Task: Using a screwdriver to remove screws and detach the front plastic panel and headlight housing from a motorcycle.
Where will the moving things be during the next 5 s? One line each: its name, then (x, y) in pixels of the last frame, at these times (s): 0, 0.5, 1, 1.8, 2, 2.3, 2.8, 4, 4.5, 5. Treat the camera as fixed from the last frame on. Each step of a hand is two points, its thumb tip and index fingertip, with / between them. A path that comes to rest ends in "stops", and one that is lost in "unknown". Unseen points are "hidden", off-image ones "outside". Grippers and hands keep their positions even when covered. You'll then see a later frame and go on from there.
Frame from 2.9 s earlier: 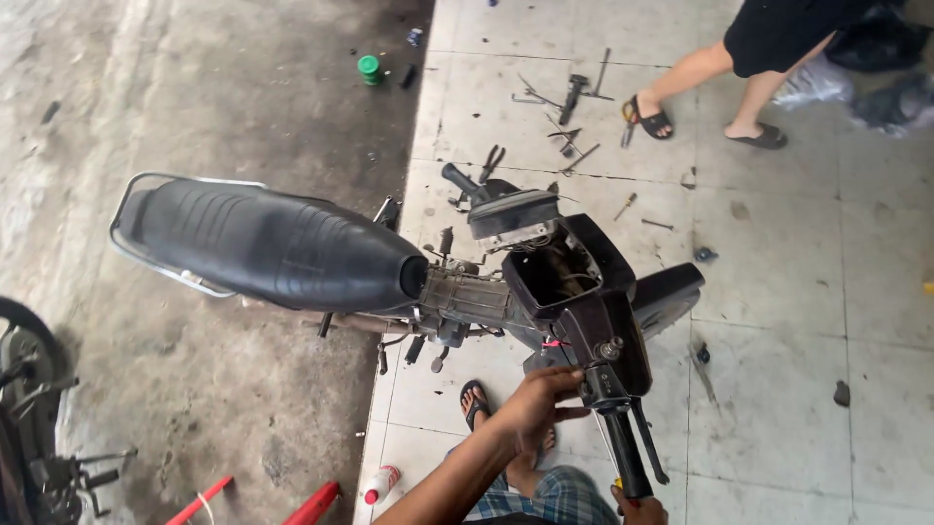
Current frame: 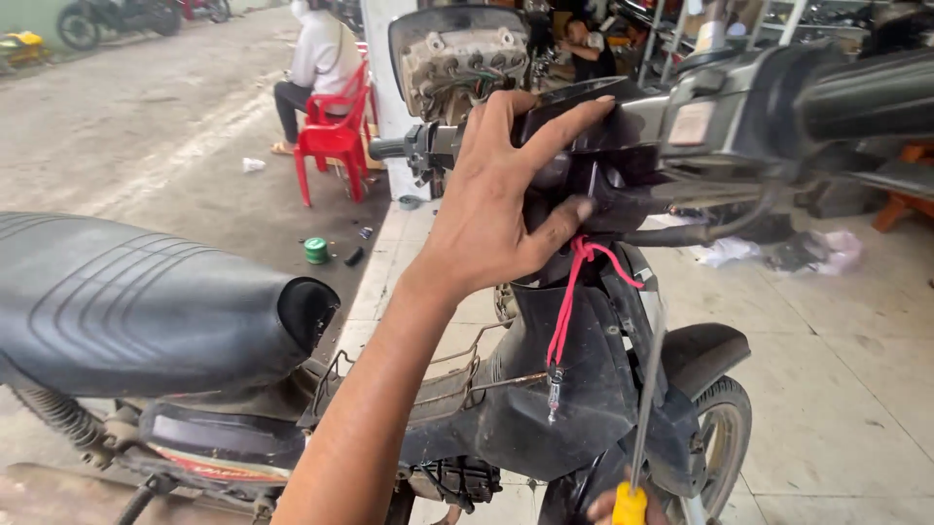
yellow and red screwdriver: hidden (652, 436) (659, 405) (650, 407) (646, 402) (675, 416) (670, 420) (617, 417) (654, 436) (703, 439)
motorcycle handlebar with dark plastic headlight housing: (584, 157) (577, 168) (560, 165) (560, 170) (555, 170) (564, 170) (563, 210) stops
left hand: (578, 207)/(596, 100) (637, 244)/(602, 112) (645, 222)/(597, 111) (655, 213)/(609, 108) (653, 215)/(606, 108) (648, 217)/(608, 114) (668, 420)/(658, 376) (628, 405)/(623, 390) (697, 382)/(702, 398) (759, 349)/(734, 337)

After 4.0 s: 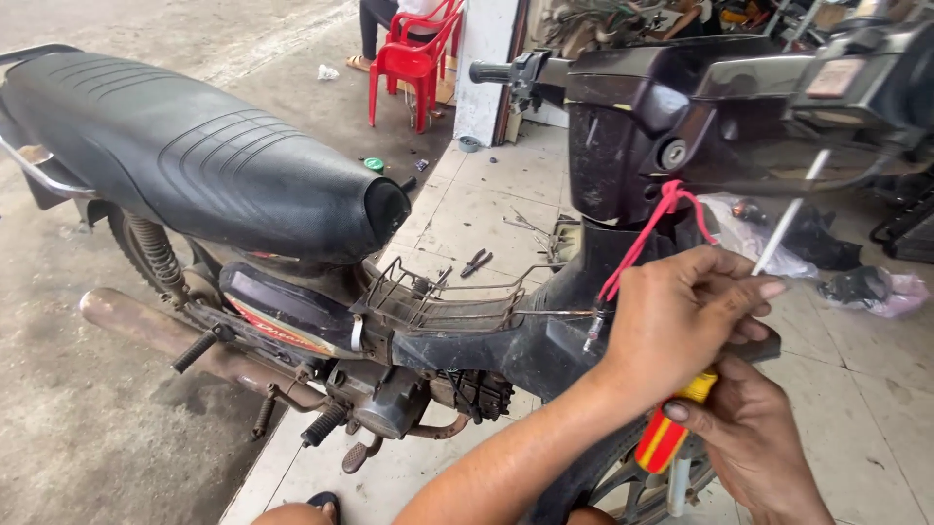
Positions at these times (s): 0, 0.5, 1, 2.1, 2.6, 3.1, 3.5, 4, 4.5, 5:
yellow and red screwdriver: (722, 332) (776, 340) (826, 349) (852, 374) (863, 396) (845, 424) (826, 406) (829, 402) (802, 374) (787, 368)
left hand: (771, 294)/(757, 290) (854, 277)/(847, 299) (916, 263)/(882, 256) outside/(906, 246) outside (891, 225)/(883, 221) (844, 289)/(854, 279) (872, 283)/(853, 296) (862, 245)/(839, 258) (859, 249)/(838, 260)
right hand: (685, 408)/(680, 355) (760, 353)/(734, 341) (789, 336)/(789, 329) (816, 362)/(809, 363) (802, 376)/(814, 378) (784, 419)/(790, 423) (829, 396)/(815, 405) (808, 387)/(788, 391) (776, 432)/(770, 384) (752, 422)/(749, 378)

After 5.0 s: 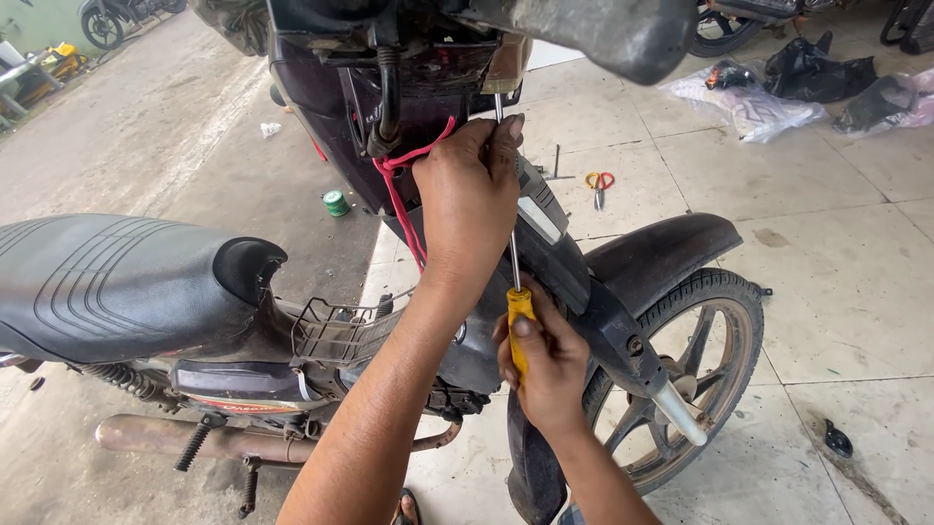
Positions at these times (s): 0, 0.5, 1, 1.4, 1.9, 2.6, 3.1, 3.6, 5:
yellow and red screwdriver: (515, 265) (509, 263) (518, 261) (520, 253) (513, 256) (531, 253) (521, 261) (522, 262) (514, 252)
right hand: (522, 324)/(524, 280) (496, 324)/(523, 279) (503, 331)/(522, 279) (539, 320)/(522, 271) (528, 332)/(525, 311) (542, 329)/(553, 295) (548, 344)/(534, 314) (571, 346)/(529, 327) (502, 254)/(519, 249)

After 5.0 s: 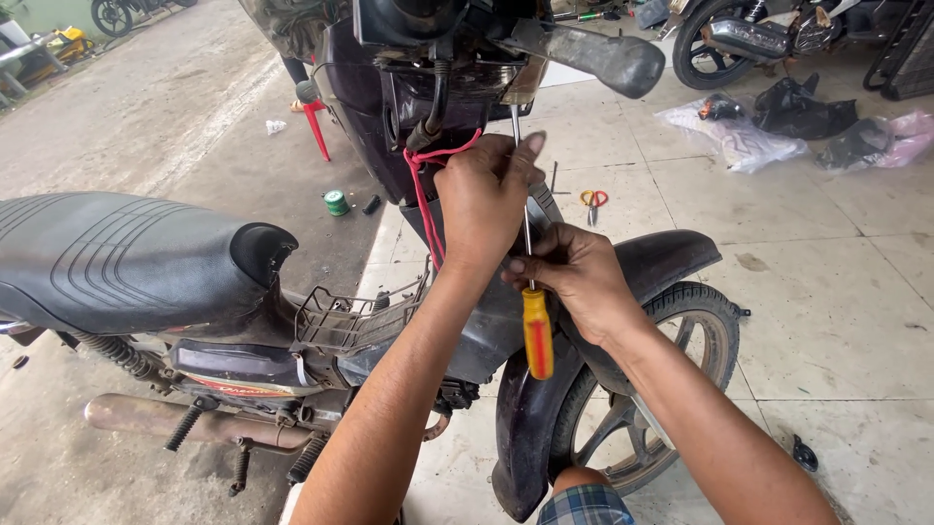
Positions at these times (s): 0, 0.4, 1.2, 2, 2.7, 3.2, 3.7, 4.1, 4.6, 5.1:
yellow and red screwdriver: (530, 260) (527, 267) (570, 282) (521, 459) (561, 138) (542, 136) (537, 134) (544, 140) (546, 136) (544, 146)
motorcycle handlebar with dark plastic headlight housing: (414, 79) (414, 79) (414, 79) (414, 79) (408, 34) (391, 29) (400, 33) (410, 34) (421, 26) (436, 9)
left hand: (531, 139)/(533, 166) (531, 139)/(535, 158) (490, 115)/(504, 123) (570, 389)/(562, 379) (365, 82)/(295, 26) (398, 132)/(363, 88) (404, 131)/(369, 91) (406, 132)/(369, 87) (413, 132)/(364, 91) (446, 144)/(441, 27)
right hand: (516, 262)/(531, 259) (520, 244)/(522, 239) (548, 259)/(560, 263) (581, 353)/(567, 357) (539, 66)/(540, 60) (523, 61)/(526, 61) (521, 53)/(526, 66) (535, 60)/(536, 71) (544, 67)/(544, 73) (544, 65)/(544, 85)

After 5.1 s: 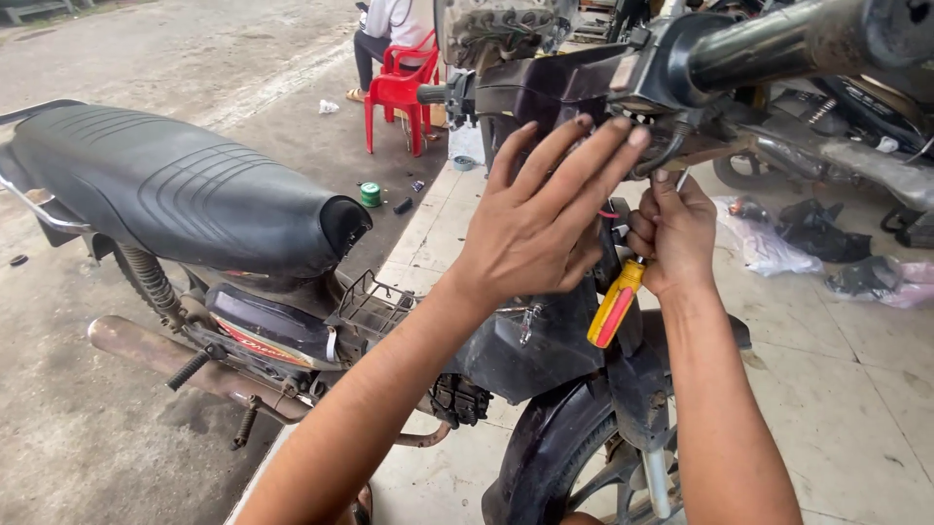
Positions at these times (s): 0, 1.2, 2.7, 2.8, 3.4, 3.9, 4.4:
yellow and red screwdriver: (648, 239) (650, 240) (595, 265) (596, 270) (604, 273) (611, 276) (588, 256)
motorcycle handlebar with dark plastic headlight housing: (591, 109) (568, 117) (554, 122) (559, 124) (569, 139) (577, 153) (472, 143)
left hand: (585, 227)/(633, 141) (522, 192)/(575, 116) (492, 238)/(488, 202) (486, 239)/(482, 202) (477, 223)/(475, 204) (405, 195)/(418, 195) (448, 200)/(455, 168)
right hand: (665, 172)/(661, 188) (659, 177)/(660, 182) (628, 197)/(626, 195) (644, 201)/(641, 199) unknown

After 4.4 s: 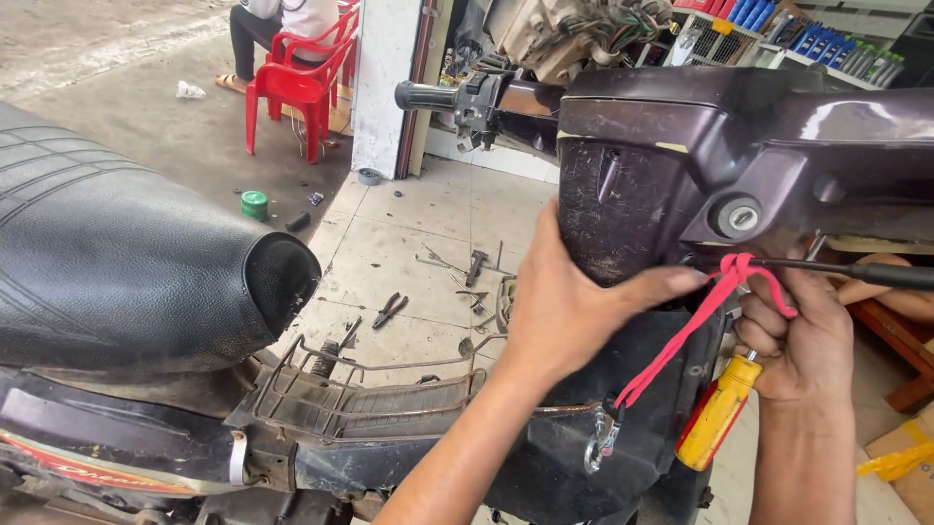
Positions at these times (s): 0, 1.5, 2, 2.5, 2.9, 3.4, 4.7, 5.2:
yellow and red screwdriver: (759, 335) hidden outside outside outside outside outside outside
motorcycle handlebar with dark plastic headlight housing: (737, 163) (805, 247) (805, 247) (805, 247) (805, 247) (805, 247) (694, 224) (695, 230)
left hand: (690, 286)/(599, 206) outside outside outside outside (744, 507)/outside (705, 426)/(719, 491) (593, 358)/(607, 314)

